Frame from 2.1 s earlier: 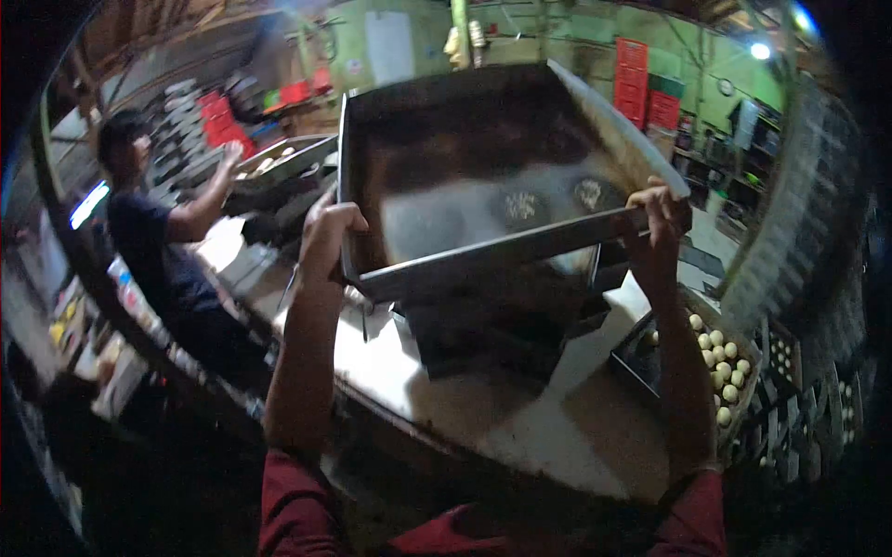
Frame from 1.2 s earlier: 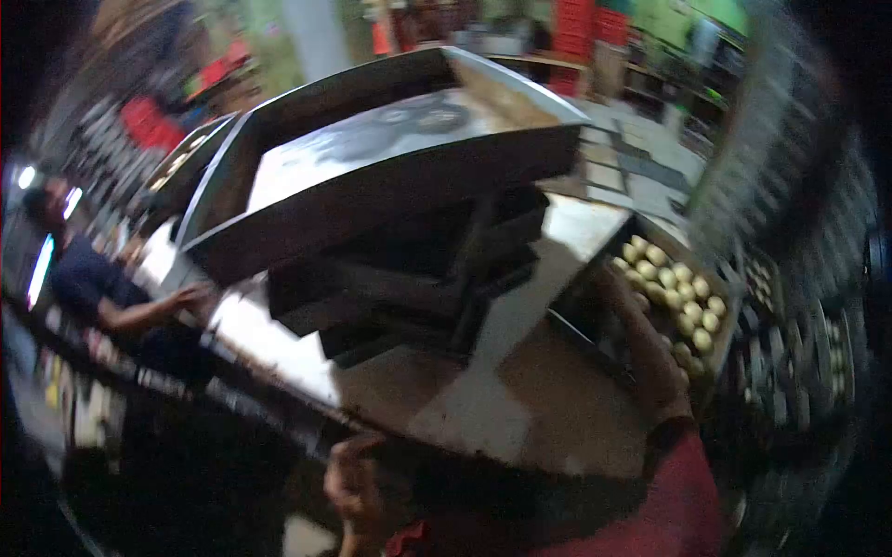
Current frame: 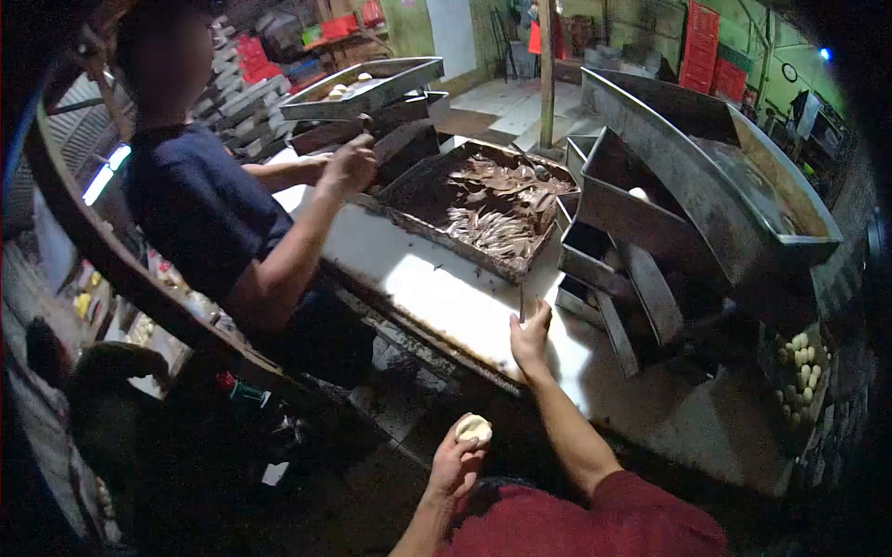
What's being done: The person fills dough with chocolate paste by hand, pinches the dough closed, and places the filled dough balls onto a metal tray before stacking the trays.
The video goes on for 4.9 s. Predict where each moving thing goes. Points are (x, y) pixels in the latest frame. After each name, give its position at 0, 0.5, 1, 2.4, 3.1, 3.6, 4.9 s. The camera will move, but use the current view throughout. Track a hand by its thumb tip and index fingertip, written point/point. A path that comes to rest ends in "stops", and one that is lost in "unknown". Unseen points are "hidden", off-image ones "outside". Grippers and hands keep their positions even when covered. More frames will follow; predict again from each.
metal spoon: (521, 298) (521, 235) (508, 253) (532, 299) stops
pale dough ball: (474, 430) (486, 312) (448, 280) (570, 508) hidden hidden (665, 188)
left hand: (472, 434)/(477, 414) (481, 322)/(489, 303) (440, 269)/(453, 268) (574, 518)/(585, 501) (729, 422)/(736, 400) (654, 419)/(662, 410) (696, 469)/(690, 457)
right hand: (516, 314)/(539, 298) (514, 231)/(517, 230) (514, 242)/(517, 247) (582, 527)/(593, 514) (713, 436)/(718, 424) (693, 432)/(702, 416) (777, 340)/(779, 338)

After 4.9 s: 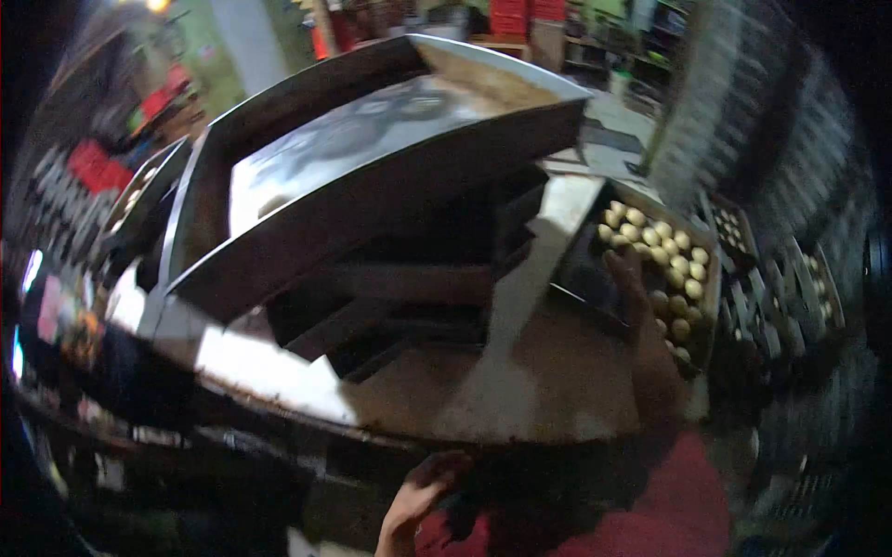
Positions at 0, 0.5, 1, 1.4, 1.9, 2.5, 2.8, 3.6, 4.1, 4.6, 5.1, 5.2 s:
metal spoon: (281, 335) (281, 335) (274, 317) (234, 263) (204, 293) (281, 336) stops
pale dough ball: hidden hidden (254, 452) (206, 357) (193, 297) (216, 390) (213, 431) hidden hidden (298, 34) (387, 154) hidden
left hand: (453, 470)/(458, 452) (309, 544)/(314, 527) (251, 450)/(250, 439) (191, 363)/(206, 346) (184, 296)/(192, 286) (208, 389)/(215, 367) (210, 429)/(216, 416) (546, 419)/(542, 388) (433, 445)/(433, 419) (374, 442)/(395, 420) (508, 416)/(516, 399) (532, 411)/(529, 401)
right hand: (604, 255)/(609, 250) (273, 538)/(269, 532) (268, 331)/(271, 331) (226, 267)/(229, 265) (192, 288)/(192, 285) (205, 366)/(209, 371) (212, 439)/(205, 426) (556, 381)/(563, 365) (516, 401)/(526, 385) (229, 53)/(273, 25) (356, 76)/(376, 73) (535, 65)/(530, 61)

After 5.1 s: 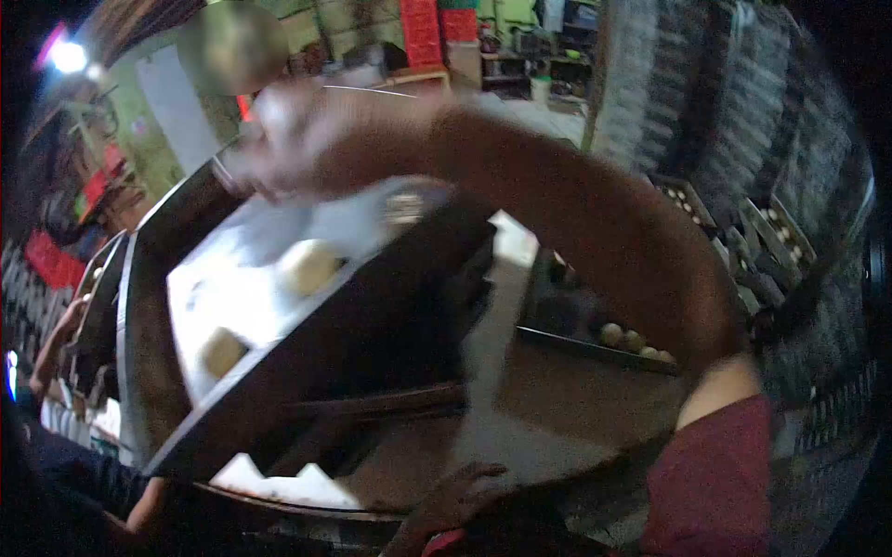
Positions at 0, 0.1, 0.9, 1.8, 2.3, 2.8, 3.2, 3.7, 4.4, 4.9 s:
metal spoon: (258, 428) (258, 428) (258, 428) (208, 352) (196, 424) (255, 431) stops
pale dough ball: hidden hidden outside (220, 465) (187, 419) (229, 506) outside hidden hidden (393, 127)
left hand: (504, 486)/(509, 465) (527, 473)/(522, 461) outside (197, 471)/(204, 454) (163, 421)/(171, 408) (218, 507)/(219, 488) outside (570, 445)/(569, 425) (444, 500)/(445, 480) (404, 509)/(412, 493)
right hand: (251, 183)/(277, 166) (465, 121)/(459, 113) outside (200, 351)/(206, 353) (188, 422)/(190, 420) (203, 502)/(209, 499) outside (604, 422)/(610, 414) (538, 444)/(540, 428) (361, 116)/(378, 108)

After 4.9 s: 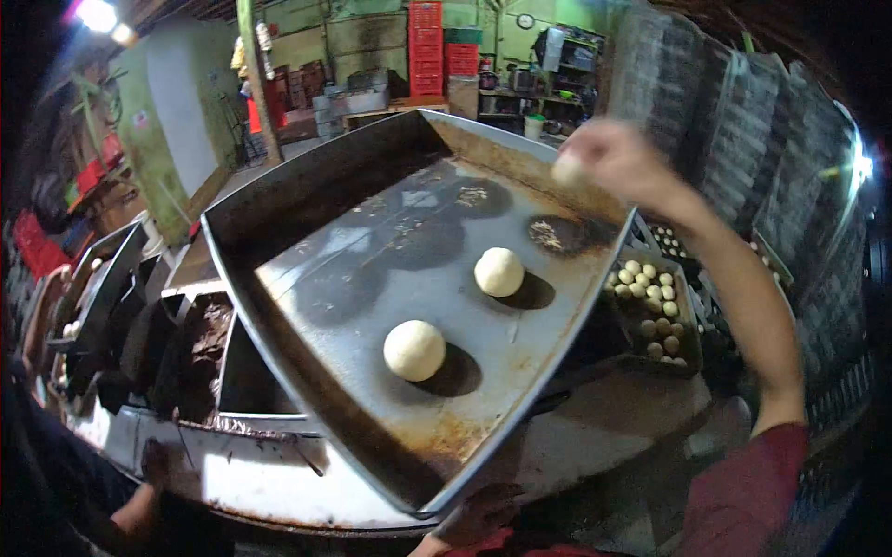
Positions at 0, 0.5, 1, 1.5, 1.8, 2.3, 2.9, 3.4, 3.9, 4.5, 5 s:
metal spoon: (304, 457) (304, 457) (304, 457) (304, 457) (299, 438) (233, 354) (297, 426) (307, 457) stops
pale dough ball: (570, 170) (550, 222) stops
pale dough ball: hidden hidden (529, 554) outside outside (234, 479) (213, 462) outside outside hidden hidden
left hand: (508, 511)/(516, 494) (552, 476)/(545, 473) (530, 552)/(527, 543) outside outside (213, 478)/(224, 467) (203, 476)/(201, 446) outside/(294, 545) outside (552, 492)/(540, 478) (515, 525)/(518, 500)
right hand: (570, 158)/(569, 154) (643, 315)/(643, 312) outside (364, 554)/(361, 534) (297, 449)/(303, 446) (231, 356)/(234, 354) (301, 444)/(293, 430) outside outside (570, 446)/(567, 431) (580, 446)/(580, 432)

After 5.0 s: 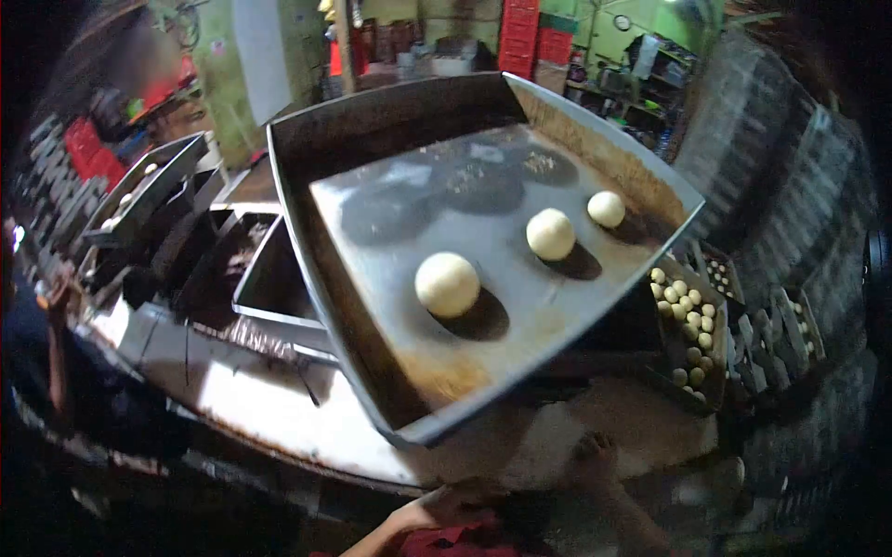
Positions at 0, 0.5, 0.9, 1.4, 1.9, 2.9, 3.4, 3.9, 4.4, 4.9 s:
metal spoon: (307, 386) (307, 386) (307, 386) (307, 386) (307, 386) (263, 279) (247, 341) (306, 366) (313, 385) (313, 385)
pale dough ball: hidden (515, 81) (476, 173) stops
pale dough ball: hidden hidden (727, 351) hidden hidden (189, 371) (213, 354) (187, 435) outside (555, 527)
left hand: (486, 509)/(498, 484) (462, 509)/(479, 490) (527, 488)/(525, 472) (590, 498)/(579, 478) outside (210, 390)/(224, 372) (223, 361)/(237, 353) (204, 449)/(203, 417) (324, 550)/(323, 531) (558, 523)/(557, 513)
right hand: (576, 450)/(581, 436) (509, 53)/(502, 51) (723, 143)/(719, 139) (687, 377)/(682, 361) outside (258, 280)/(262, 279) (237, 332)/(242, 328) (305, 383)/(300, 364) outside (567, 530)/(564, 517)

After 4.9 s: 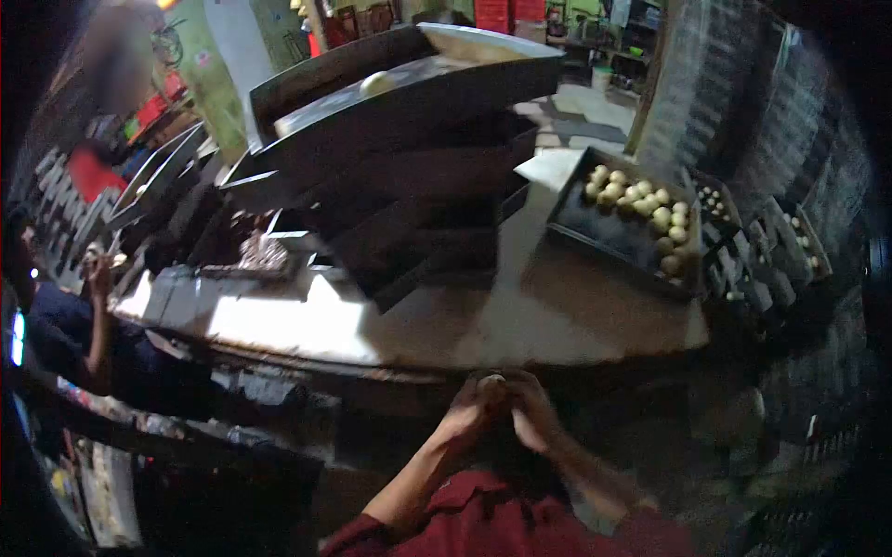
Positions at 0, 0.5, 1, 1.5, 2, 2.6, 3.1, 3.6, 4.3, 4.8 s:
metal spoon: (296, 289) (296, 289) (296, 289) (296, 289) (296, 289) (296, 289) (296, 289) (288, 275) (279, 245) (269, 283)
pale dough ball: (492, 383) (424, 285) (353, 181) (303, 102) (303, 121) (303, 121) hidden hidden hidden hidden
pale dough ball: hidden hidden hidden hidden hidden hidden (344, 521) (268, 367) (230, 284) (209, 291)
left hand: (499, 384)/(503, 378) (515, 310)/(506, 294) (414, 327)/(430, 316) (199, 273)/(216, 256) (527, 353)/(530, 350) (513, 450)/(516, 435) (331, 504)/(340, 492) (270, 364)/(269, 356) (224, 282)/(235, 277) (195, 299)/(206, 279)
right hand: (511, 394)/(503, 375) (553, 338)/(546, 323) (538, 289)/(538, 279) (277, 106)/(276, 97) (660, 132)/(659, 132) (646, 220)/(651, 211) (310, 511)/(305, 502) (281, 281)/(287, 274) (277, 242)/(283, 241) (275, 284)/(273, 282)

